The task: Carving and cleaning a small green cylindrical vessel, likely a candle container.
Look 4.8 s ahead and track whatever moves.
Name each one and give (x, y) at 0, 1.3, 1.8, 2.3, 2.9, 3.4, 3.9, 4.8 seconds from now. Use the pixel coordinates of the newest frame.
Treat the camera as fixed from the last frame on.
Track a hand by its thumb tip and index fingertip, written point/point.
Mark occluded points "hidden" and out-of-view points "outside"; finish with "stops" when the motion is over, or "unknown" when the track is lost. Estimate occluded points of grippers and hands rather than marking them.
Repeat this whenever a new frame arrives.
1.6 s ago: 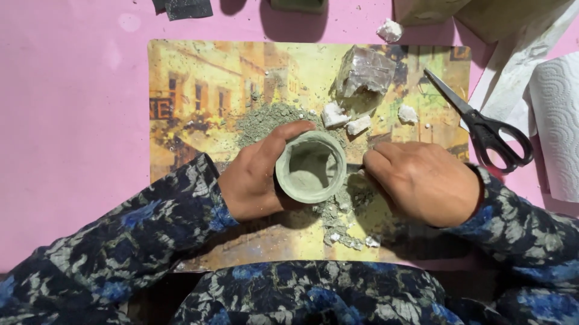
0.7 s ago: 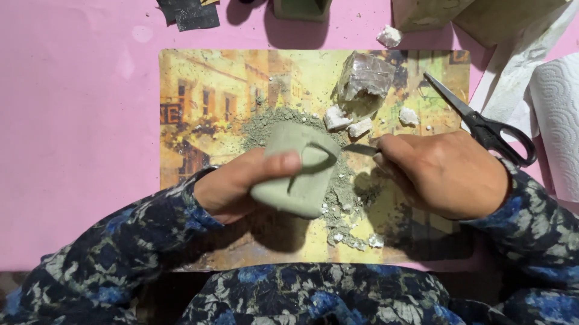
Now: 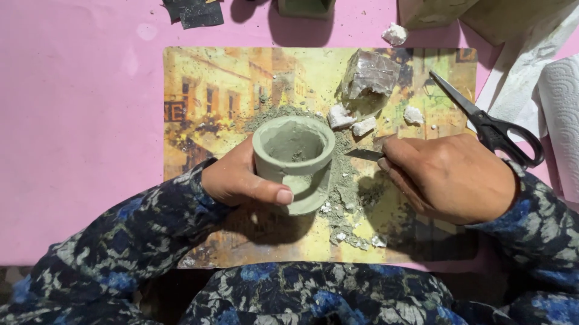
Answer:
green cylindrical vessel with side window: (294, 162) (292, 160) (292, 159) (290, 151) (314, 160) (317, 157) stops
red-handled knife: (368, 155) (363, 163) (362, 163) (360, 166) (355, 164) (460, 175) (459, 177) (457, 187)
left hand: (289, 197)/(316, 135) (270, 183)/(310, 125) (279, 197)/(315, 123) (297, 208)/(306, 115) (325, 212)/(317, 123) (328, 192)/(316, 121) stops
right hand: (384, 173)/(395, 159) (382, 181)/(391, 165) (382, 183)/(391, 166) (382, 187)/(380, 168) (356, 167)/(372, 158) (363, 167)/(365, 153) (354, 168)/(363, 158) (348, 174)/(358, 163)

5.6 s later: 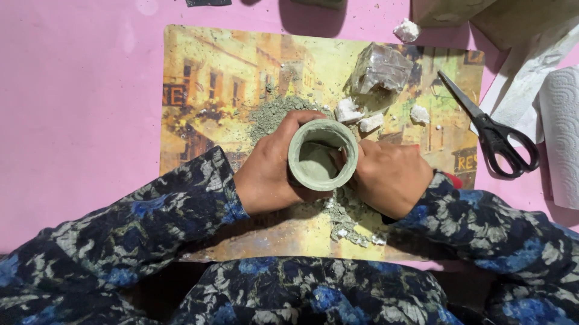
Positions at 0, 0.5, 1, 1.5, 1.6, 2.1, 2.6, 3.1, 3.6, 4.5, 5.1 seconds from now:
red-handled knife: (453, 181) (460, 184) (458, 174) (454, 175) (457, 179) (457, 177) (451, 182) (447, 182) (454, 184) (466, 185) (472, 194)

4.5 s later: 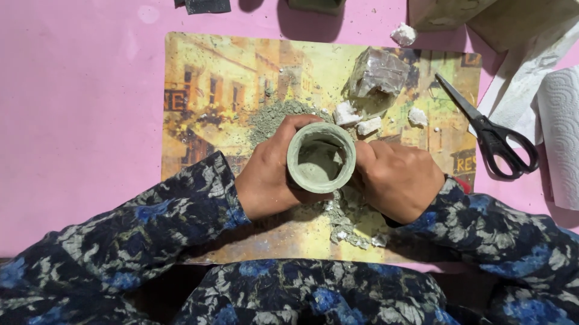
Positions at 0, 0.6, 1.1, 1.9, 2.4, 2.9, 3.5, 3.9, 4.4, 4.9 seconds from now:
red-handled knife: (462, 185) (468, 194) (466, 198) (460, 183) (456, 189) (458, 185) (455, 185) stops
right hand: (352, 169)/(360, 154) (359, 165)/(367, 158) (355, 174)/(367, 165) (351, 167)/(355, 149) (349, 170)/(357, 155) (353, 175)/(358, 162) (349, 168)/(356, 153) stops

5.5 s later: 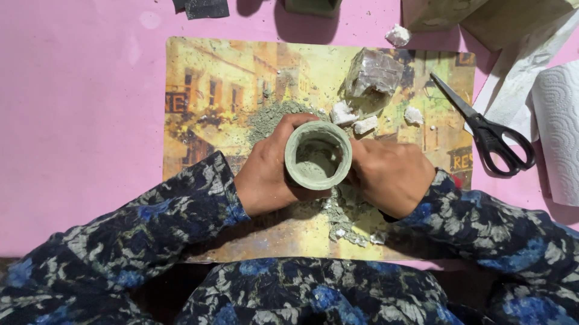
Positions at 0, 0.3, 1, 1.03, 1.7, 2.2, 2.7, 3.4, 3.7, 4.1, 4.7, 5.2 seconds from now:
red-handled knife: (457, 181) (458, 181) (455, 180) (454, 178) (459, 186) (455, 182) (457, 185) (444, 180) stops
right hand: (355, 163)/(356, 149) (350, 169)/(352, 143) (350, 166)/(355, 149) (349, 167)/(355, 150) (348, 173)/(356, 155) (347, 169)/(354, 148) (351, 169)/(358, 157) (352, 165)/(355, 160) (346, 171)/(354, 155) (347, 168)/(354, 152) (351, 172)/(357, 161) (347, 170)/(356, 158)

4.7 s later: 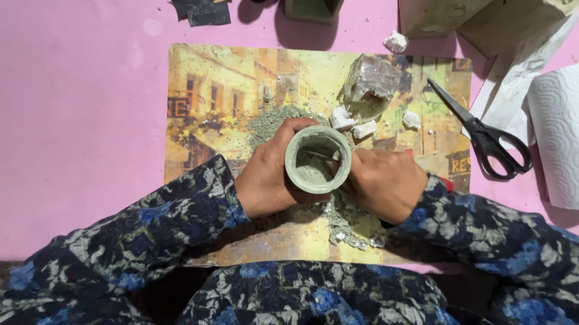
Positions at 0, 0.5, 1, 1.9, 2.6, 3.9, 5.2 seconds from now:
green cylindrical vessel with side window: (318, 160) (318, 158) (318, 158) (317, 159) (314, 158) (312, 160) (305, 157)
red-handled knife: (447, 184) (446, 183) (446, 184) (442, 184) (446, 183) (482, 175) (478, 169)
left hand: (329, 194)/(316, 125) (329, 194)/(316, 124) (329, 192)/(315, 124) (329, 189)/(315, 124) (326, 192)/(314, 125) (319, 196)/(335, 123) (300, 178)/(311, 111)
right hand: (351, 176)/(357, 165) (347, 175)/(356, 162) (345, 177)/(355, 164) (343, 175)/(352, 163) (353, 168)/(358, 165) (366, 170)/(385, 166) (323, 219)/(319, 176)

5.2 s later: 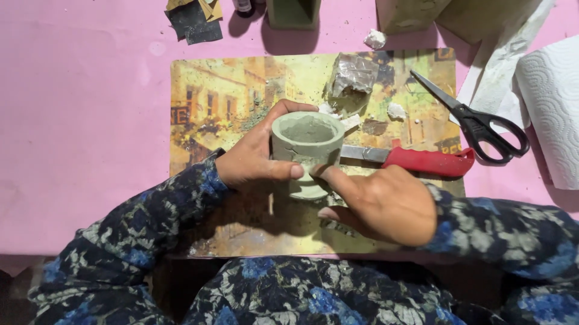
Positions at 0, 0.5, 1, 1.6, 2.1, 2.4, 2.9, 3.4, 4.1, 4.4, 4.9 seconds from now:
green cylindrical vessel with side window: (308, 153) (305, 153) (326, 147) (329, 152) (334, 151) (324, 133) (321, 137) (326, 120) (316, 130) (312, 123) (318, 147)
left hand: (302, 172)/(313, 111) (286, 144)/(318, 111) (297, 213)/(312, 99) (316, 188)/(319, 121) (315, 189)/(331, 138) (312, 186)/(311, 109) (321, 184)/(309, 101) (313, 162)/(318, 119) (315, 173)/(285, 111) (316, 164)/(277, 108) (319, 202)/(292, 110)
right hand: (331, 215)/(326, 174) (371, 163)/(352, 122) (334, 190)/(354, 132) (361, 182)/(344, 175) (366, 183)/(348, 169) (353, 172)/(344, 115) (352, 178)/(336, 149) (356, 153)/(352, 117) (332, 220)/(313, 153) (338, 210)/(313, 162) (360, 150)/(348, 129)

